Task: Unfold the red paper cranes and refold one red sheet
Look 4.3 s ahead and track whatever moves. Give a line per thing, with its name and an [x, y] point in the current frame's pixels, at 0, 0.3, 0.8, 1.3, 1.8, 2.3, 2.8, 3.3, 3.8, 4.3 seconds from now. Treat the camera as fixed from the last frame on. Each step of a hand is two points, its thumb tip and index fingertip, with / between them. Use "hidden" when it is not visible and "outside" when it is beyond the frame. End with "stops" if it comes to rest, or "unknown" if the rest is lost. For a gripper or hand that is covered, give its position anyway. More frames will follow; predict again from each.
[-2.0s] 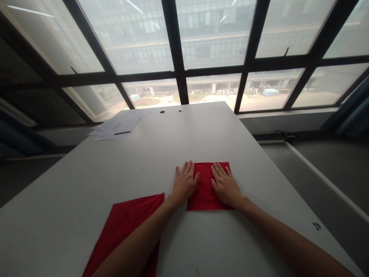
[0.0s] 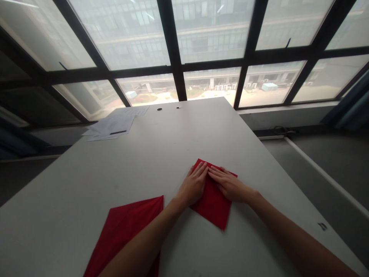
red origami paper sheet: [210, 189] [211, 190] [212, 191] [211, 186] [223, 183] [217, 182] [216, 182] [218, 180] [217, 181] [214, 183]
left hand: [204, 179]/[209, 167] [206, 181]/[210, 168] [206, 179]/[204, 165] [205, 176]/[207, 165] [208, 178]/[207, 165] [216, 189]/[214, 171] [213, 184]/[213, 169] [205, 179]/[204, 166] [204, 177]/[203, 164] [213, 180]/[213, 165]
right hand: [219, 183]/[206, 171] [212, 181]/[208, 167] [224, 186]/[224, 169] [213, 182]/[210, 169] [226, 181]/[230, 168] [212, 178]/[210, 164] [218, 168]/[214, 158] [222, 170]/[222, 158] [222, 170]/[222, 158] [216, 169]/[216, 158]

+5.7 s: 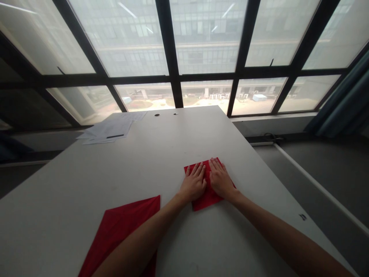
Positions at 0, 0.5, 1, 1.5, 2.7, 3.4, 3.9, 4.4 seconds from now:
red origami paper sheet: [209, 182] [210, 183] [212, 188] [212, 190] [211, 179] [210, 176] [209, 174] [209, 172]
left hand: [206, 180]/[206, 167] [201, 173]/[195, 161] [212, 187]/[215, 172] [207, 183]/[210, 169] [205, 180]/[206, 170] [204, 182]/[203, 165] [201, 176]/[204, 170] [199, 174]/[202, 170]
right hand: [212, 173]/[210, 162] [220, 180]/[219, 167] [215, 176]/[215, 165] [209, 186]/[208, 170] [216, 174]/[220, 163] [219, 172]/[215, 167] [220, 169]/[218, 172] [229, 163]/[227, 166]

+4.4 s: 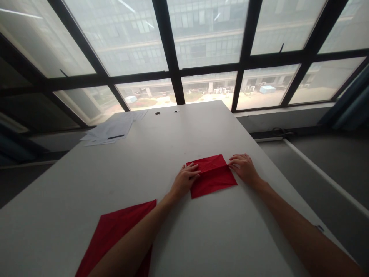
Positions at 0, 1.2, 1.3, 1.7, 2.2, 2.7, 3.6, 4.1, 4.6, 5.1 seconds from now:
red origami paper sheet: [210, 173] [209, 179] [210, 179] [210, 178] [215, 173] [214, 172] [210, 181] [211, 175] [212, 175] [211, 172]
left hand: [199, 175]/[203, 171] [207, 179]/[209, 180] [208, 180]/[209, 180] [206, 178]/[206, 179] [202, 175]/[204, 177] [201, 174]/[201, 176] [202, 176]/[205, 168] [201, 175]/[204, 168] [200, 175]/[202, 173] [196, 170]/[198, 170]
right hand: [231, 163]/[230, 166] [214, 177]/[212, 179] [213, 178]/[211, 180] [218, 174]/[216, 178] [231, 165]/[229, 167] [232, 163]/[231, 165] [222, 179]/[214, 176] [224, 177]/[220, 169] [225, 173]/[222, 173] [226, 169]/[225, 171]

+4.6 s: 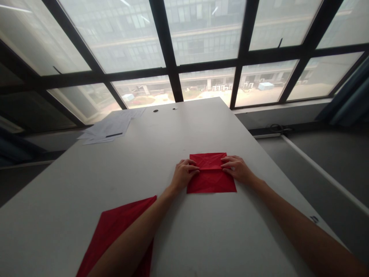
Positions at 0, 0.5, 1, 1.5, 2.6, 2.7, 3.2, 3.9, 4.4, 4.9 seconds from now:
red origami paper sheet: [210, 171] [210, 168] [208, 167] [208, 170] [209, 168] [211, 170] [211, 174] [210, 180] [210, 180] [206, 178]
left hand: [199, 171]/[201, 169] [195, 166]/[197, 166] [193, 163]/[194, 164] [196, 167]/[198, 168] [202, 168]/[198, 167] [202, 169]/[198, 166] [199, 166]/[201, 160] [211, 183]/[214, 167] [211, 184]/[213, 166] [209, 182]/[206, 164]
right hand: [223, 169]/[221, 169] [225, 165]/[224, 167] [226, 163]/[225, 166] [221, 165]/[221, 168] [217, 169]/[217, 158] [217, 170]/[218, 151] [217, 167]/[216, 160] [211, 179]/[207, 166] stops

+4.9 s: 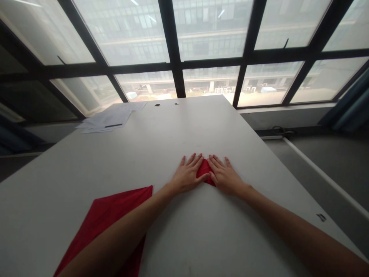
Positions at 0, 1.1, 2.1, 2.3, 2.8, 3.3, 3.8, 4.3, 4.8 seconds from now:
right hand: [210, 173]/[206, 160] [207, 174]/[205, 160] [210, 172]/[206, 159] [209, 172]/[206, 159] [215, 165]/[210, 154] [211, 170]/[207, 158] [212, 169]/[208, 157] [211, 169]/[209, 157] [217, 162]/[213, 151]

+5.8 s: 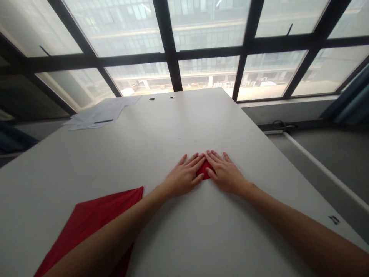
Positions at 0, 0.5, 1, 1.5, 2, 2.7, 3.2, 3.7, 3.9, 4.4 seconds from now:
right hand: [208, 169]/[205, 154] [217, 159]/[217, 147] [210, 167]/[208, 153] [213, 162]/[208, 149] [214, 164]/[210, 152] [214, 164]/[209, 152] [214, 164]/[209, 153] [219, 162]/[210, 160] [217, 165]/[209, 167] [212, 162]/[209, 163]

